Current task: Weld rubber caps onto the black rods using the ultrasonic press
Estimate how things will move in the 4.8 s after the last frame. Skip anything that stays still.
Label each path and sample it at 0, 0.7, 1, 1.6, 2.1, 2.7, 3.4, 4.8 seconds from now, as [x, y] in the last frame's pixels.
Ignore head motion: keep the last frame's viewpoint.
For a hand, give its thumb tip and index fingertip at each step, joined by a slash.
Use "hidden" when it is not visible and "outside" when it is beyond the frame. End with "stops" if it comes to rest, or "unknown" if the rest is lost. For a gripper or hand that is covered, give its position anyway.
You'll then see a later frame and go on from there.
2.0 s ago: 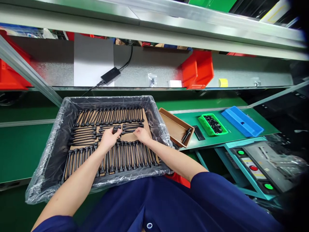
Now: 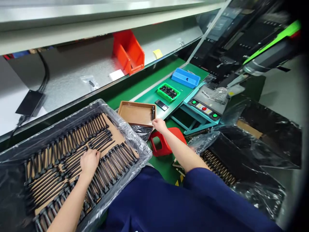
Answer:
bunch of black rods: [153, 114] [142, 113] [141, 105] [89, 156] [99, 145] stops
left hand: [98, 152]/[96, 156] [102, 153]/[101, 156] [104, 151]/[103, 152] [91, 159]/[93, 156] [99, 154]/[100, 154] [102, 153]/[104, 153] [96, 154]/[98, 158] [110, 128]/[110, 127]
right hand: [153, 123]/[151, 124] [147, 114]/[146, 113] [143, 109]/[142, 108] [95, 159]/[92, 161] [104, 136]/[104, 134] [114, 136]/[111, 137] unknown

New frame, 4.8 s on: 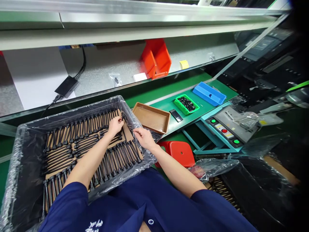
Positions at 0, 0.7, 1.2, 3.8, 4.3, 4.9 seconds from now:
left hand: [123, 123]/[124, 122] [126, 132]/[126, 134] [124, 134]/[126, 135] [125, 177]/[128, 176] [71, 173]/[75, 158] [12, 198]/[14, 189]
right hand: [135, 133]/[132, 132] [138, 132]/[135, 131] [164, 130]/[165, 129] unknown

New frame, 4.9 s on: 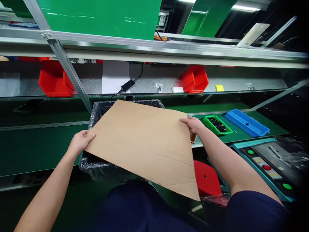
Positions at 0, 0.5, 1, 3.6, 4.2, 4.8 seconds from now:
brown plastic tray: [193, 136] [193, 136] [193, 136] hidden [259, 114] [250, 116]
large cardboard sheet: [145, 143] [135, 132] [132, 132] hidden hidden hidden
left hand: [96, 134]/[91, 133] [101, 145]/[93, 145] [123, 139]/[115, 132] unknown
right hand: [180, 120]/[180, 118] [156, 109]/[155, 110] [140, 118]/[142, 114] [225, 137]/[222, 137] [277, 125]/[270, 126] [267, 131]/[266, 134]

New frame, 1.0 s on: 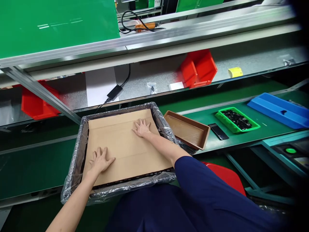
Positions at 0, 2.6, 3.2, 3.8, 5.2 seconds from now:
brown plastic tray: [187, 130] hidden [308, 98] [280, 106] [289, 104]
blue plastic tray: [281, 111] [281, 111] [281, 111] [281, 111] [268, 111]
right hand: [133, 129]/[135, 122] [244, 141]/[241, 140] outside outside outside

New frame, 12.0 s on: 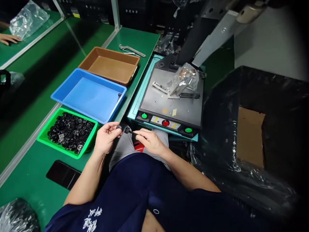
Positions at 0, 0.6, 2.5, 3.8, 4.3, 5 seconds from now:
black rod: [134, 133] [143, 135] [187, 72] [183, 80] stops
small black rubber cap: [119, 128] [138, 128] [189, 63] hidden hidden hidden
clear plastic film: [185, 79] [185, 79] [182, 71] [179, 81] [185, 85] [191, 81]
left hand: [122, 130]/[119, 124] [137, 129]/[137, 125] [186, 63]/[179, 66] [180, 75]/[175, 78] [184, 83]/[177, 87] [188, 63]/[181, 67]
right hand: [137, 136]/[131, 134] [146, 136]/[140, 137] [189, 69]/[190, 65] [207, 74]/[203, 72] [215, 84]/[215, 83] [220, 85]/[218, 86]

